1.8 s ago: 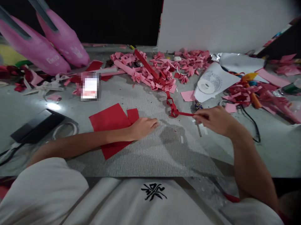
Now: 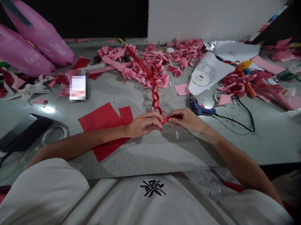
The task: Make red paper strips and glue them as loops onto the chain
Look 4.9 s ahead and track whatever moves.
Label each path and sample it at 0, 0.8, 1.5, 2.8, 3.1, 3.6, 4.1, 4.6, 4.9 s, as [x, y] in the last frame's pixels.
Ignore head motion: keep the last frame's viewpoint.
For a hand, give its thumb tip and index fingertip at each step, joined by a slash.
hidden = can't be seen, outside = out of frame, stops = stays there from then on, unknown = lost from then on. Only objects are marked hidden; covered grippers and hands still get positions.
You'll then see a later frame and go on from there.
red paper strip: [164, 122] [168, 114] [163, 112] stops
blue hot glue gun: [199, 108] [198, 107] [190, 101] [192, 100] [187, 104] [184, 107] [180, 109] [184, 107] [180, 109]
left hand: [160, 128]/[162, 130] [164, 118]/[159, 116] [161, 114]/[161, 110] stops
right hand: [168, 120]/[167, 121] [202, 111]/[198, 102] [189, 106]/[188, 113] [189, 106]/[196, 118] [185, 110]/[193, 121] [182, 113]/[192, 122] [180, 114]/[189, 122] [182, 113]/[190, 122] [179, 115]/[186, 120]

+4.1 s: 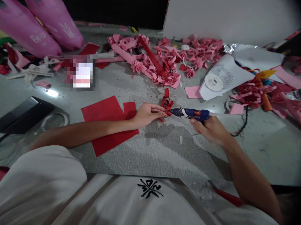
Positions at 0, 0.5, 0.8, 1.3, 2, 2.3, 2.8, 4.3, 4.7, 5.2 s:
blue hot glue gun: [192, 114] [196, 113] [192, 114] [191, 114] [195, 113] [190, 115] [194, 113] [195, 112] [191, 115] [197, 118]
right hand: [189, 119]/[197, 129] [191, 118]/[198, 128] [189, 120]/[193, 126] [189, 119]/[193, 126] [191, 118]/[194, 125] [188, 120]/[190, 125] [190, 118]/[197, 126] [192, 117]/[197, 126] [188, 120]/[194, 127] [192, 124]/[198, 125]

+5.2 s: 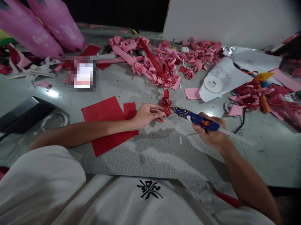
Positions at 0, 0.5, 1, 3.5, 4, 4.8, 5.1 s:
blue hot glue gun: [197, 119] [199, 119] [190, 117] [238, 113] [200, 124] [213, 129] [213, 129]
right hand: [191, 124]/[197, 126] [190, 125]/[197, 125] [185, 125]/[192, 125] [228, 120]/[228, 116] [209, 119]/[203, 111] [178, 114]/[176, 114] [177, 113]/[173, 114]

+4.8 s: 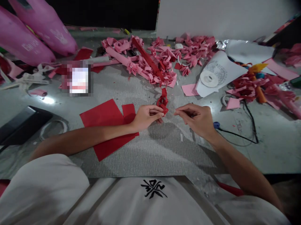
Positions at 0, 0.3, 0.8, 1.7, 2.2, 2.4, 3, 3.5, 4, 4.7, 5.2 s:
right hand: [177, 111]/[176, 112] [176, 111]/[172, 112] [170, 113]/[169, 113] [173, 111]/[171, 114] [174, 109]/[177, 118] [187, 101]/[192, 113] [187, 107]/[179, 102] [173, 114]/[170, 114] [173, 111]/[171, 116] [172, 111]/[169, 115] [171, 112]/[175, 119]

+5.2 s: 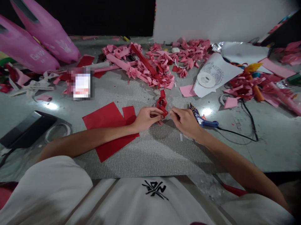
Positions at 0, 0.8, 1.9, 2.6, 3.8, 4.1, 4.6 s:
red paper strip: [165, 112] [165, 115] [167, 115] [168, 118] [167, 119] stops
left hand: [166, 117]/[164, 115] [165, 118]/[164, 117] [167, 120]/[166, 120] stops
right hand: [170, 112]/[174, 119] [185, 105]/[176, 96] [175, 112]/[171, 112] [173, 117]/[170, 118] [173, 120]/[166, 118] [171, 122]/[165, 119] [169, 123]/[165, 119]

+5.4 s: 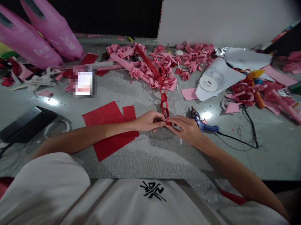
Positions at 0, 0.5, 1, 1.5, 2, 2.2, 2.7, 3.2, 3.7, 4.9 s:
red paper strip: [168, 123] [167, 120] [168, 122] [168, 123] [167, 123] [166, 122] [167, 119] [167, 118] [166, 117] hidden
left hand: [169, 125]/[165, 126] [168, 126]/[169, 120] [169, 122]/[165, 123] [169, 123]/[165, 125] [168, 122]/[165, 125] [168, 120]/[164, 124] [166, 116]/[163, 120] [166, 116]/[164, 120] [166, 114]/[163, 118] [169, 125]/[168, 124]
right hand: [168, 126]/[165, 123] [171, 123]/[167, 118] [168, 126]/[165, 122] [169, 126]/[165, 121] [172, 123]/[168, 120] [171, 122]/[168, 118] [179, 118]/[178, 123] [175, 117]/[172, 120] [182, 112]/[171, 118] [173, 118]/[170, 121]

